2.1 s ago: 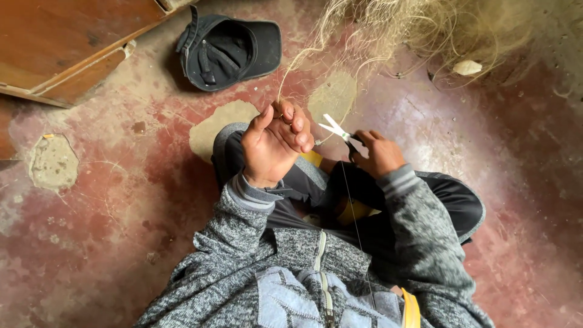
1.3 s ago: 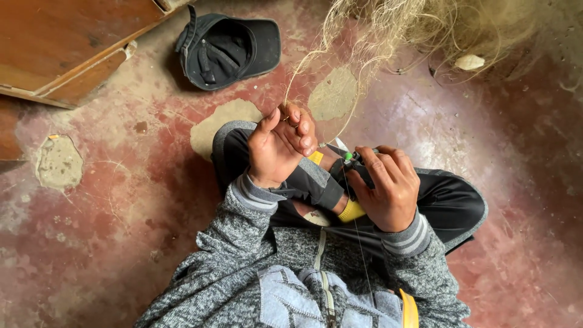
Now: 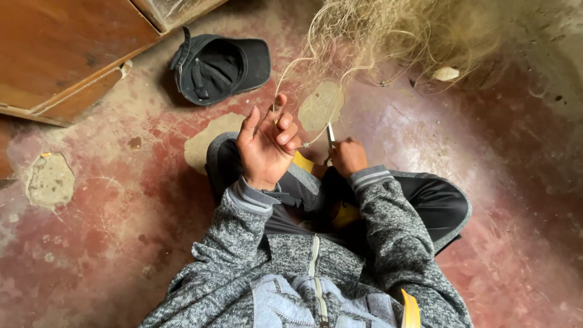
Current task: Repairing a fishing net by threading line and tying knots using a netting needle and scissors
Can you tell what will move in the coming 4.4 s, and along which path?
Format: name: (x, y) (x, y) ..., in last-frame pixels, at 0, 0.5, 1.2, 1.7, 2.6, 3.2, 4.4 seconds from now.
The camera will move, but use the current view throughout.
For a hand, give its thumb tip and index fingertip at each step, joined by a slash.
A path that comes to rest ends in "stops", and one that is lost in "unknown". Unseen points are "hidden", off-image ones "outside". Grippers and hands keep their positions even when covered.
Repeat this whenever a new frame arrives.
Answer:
beige fishing net with edge cord: (383, 38) (412, 37) (456, 59) (443, 57) (411, 45) (409, 49) (412, 50)
left hand: (255, 109)/(282, 98) (312, 111)/(320, 113) (328, 86)/(334, 87) (326, 80)/(330, 76) (318, 85)/(320, 90) (316, 81)/(317, 88) (307, 81)/(313, 87)
right hand: (332, 153)/(334, 151) (440, 124)/(427, 129) (514, 145)/(504, 143) (496, 135)/(481, 132) (387, 132)/(385, 120) (391, 128)/(388, 125) (462, 112)/(448, 110)

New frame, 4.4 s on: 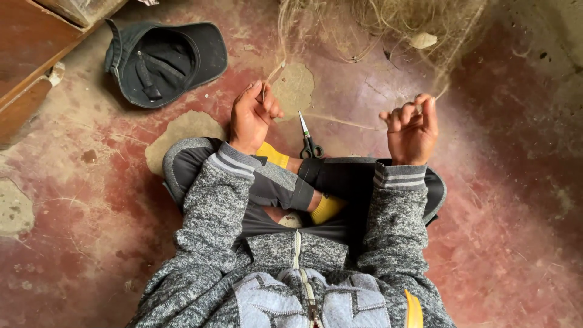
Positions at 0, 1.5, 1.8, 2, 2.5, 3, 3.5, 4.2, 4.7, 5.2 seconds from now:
beige fishing net with edge cord: (373, 35) (380, 35) (377, 36) (385, 39) (383, 40) (383, 40) (381, 37) (383, 36) (386, 34) (390, 36)
left hand: (258, 82)/(266, 88) (275, 93)/(284, 96) (272, 91)/(278, 100) (269, 90)/(274, 100) (271, 93)/(275, 102) (272, 92)/(277, 100) (277, 96)/(282, 94) (265, 91)/(265, 87) (267, 92)/(268, 88) (280, 106)/(275, 96)
right hand: (434, 102)/(419, 100) (368, 123)/(360, 102) (376, 120)/(370, 123) (402, 122)/(397, 131) (391, 126)/(377, 101) (400, 116)/(390, 125) (361, 131)/(358, 114) (390, 113)/(386, 119) (404, 105)/(394, 109) (419, 105)/(410, 109)

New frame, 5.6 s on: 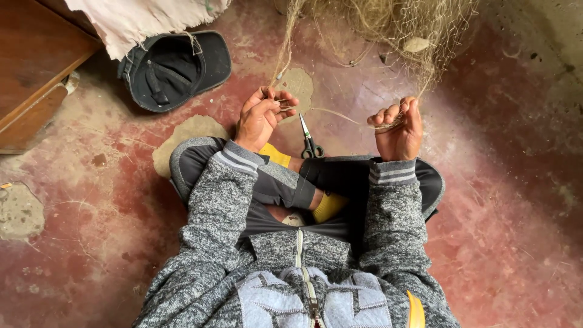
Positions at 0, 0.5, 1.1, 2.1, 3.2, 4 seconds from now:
beige fishing net with edge cord: (387, 35) (382, 32) (388, 35) (388, 29) (381, 19) (390, 20)
left hand: (279, 103)/(271, 98) (287, 120)/(301, 91) (285, 92)/(301, 94) (279, 80)/(277, 86) (266, 87)/(269, 89) (274, 88)/(277, 95)
right hand: (416, 103)/(404, 109) (365, 126)/(358, 104) (374, 122)/(366, 122) (410, 109)/(400, 113) (393, 105)/(389, 101) (414, 111)/(406, 113)

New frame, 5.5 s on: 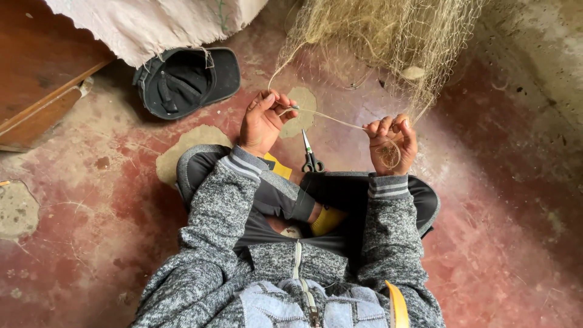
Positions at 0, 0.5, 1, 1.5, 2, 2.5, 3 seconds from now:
beige fishing net with edge cord: (387, 44) (387, 42) (388, 40) (389, 40) (394, 39) (379, 35) (371, 43)
left hand: (271, 96)/(276, 99) (273, 100)/(278, 106) (271, 97)/(280, 83) (271, 99)/(268, 98) (279, 99)/(286, 113) (293, 110)/(299, 113) (308, 118)/(314, 122)
right hand: (407, 123)/(397, 131) (408, 123)/(403, 112) (414, 120)/(407, 123) (423, 122)/(414, 121) (465, 140)/(440, 109) (414, 125)/(396, 123) (360, 111)/(354, 104)

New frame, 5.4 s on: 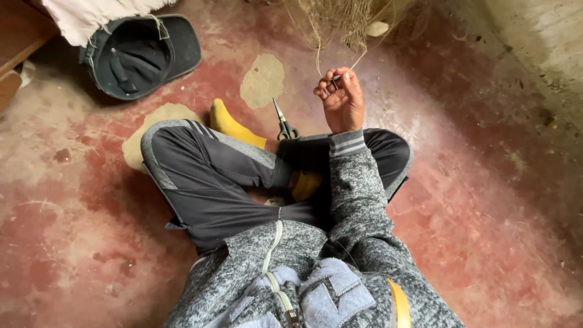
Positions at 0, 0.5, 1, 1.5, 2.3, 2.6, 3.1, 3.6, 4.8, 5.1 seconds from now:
beige fishing net with edge cord: (344, 26) (340, 18) (345, 27) (362, 33) (403, 27) (395, 19) outside outside outside outside
right hand: (346, 75)/(338, 71) (347, 75)/(342, 72) (343, 70)/(344, 59) (368, 78)/(358, 77) (448, 81)/(446, 87) (441, 75)/(436, 78) (420, 88)/(411, 92) (385, 93)/(381, 102) (391, 89)/(383, 97) (386, 88)/(379, 95)

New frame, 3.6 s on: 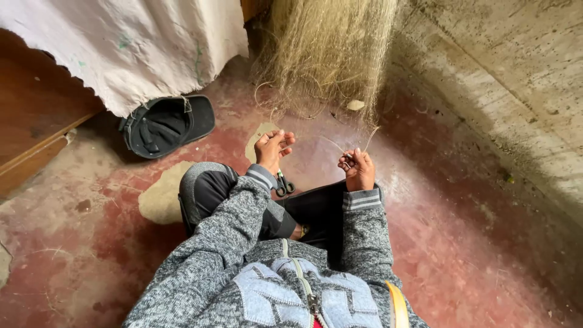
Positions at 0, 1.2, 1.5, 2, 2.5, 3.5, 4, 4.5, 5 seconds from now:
beige fishing net with edge cord: (332, 56) (337, 40) (339, 33) (339, 42) (326, 61) (326, 72) (326, 77) (337, 70) (342, 67)
left hand: (283, 132)/(279, 133) (270, 124)/(270, 126) (269, 122)/(267, 130) (255, 106)/(257, 113) (216, 111)/(223, 120) (229, 133)/(222, 147) (224, 136)/(221, 147) (239, 140)/(245, 136) (239, 142)/(242, 151)
right hand: (358, 149)/(355, 156) (361, 147)/(356, 152) (357, 146)/(352, 151) (377, 143)/(367, 146) (375, 148)/(364, 155) (382, 157)/(374, 167) (380, 156)/(373, 167) (385, 154)/(378, 164) (389, 155)/(381, 166)

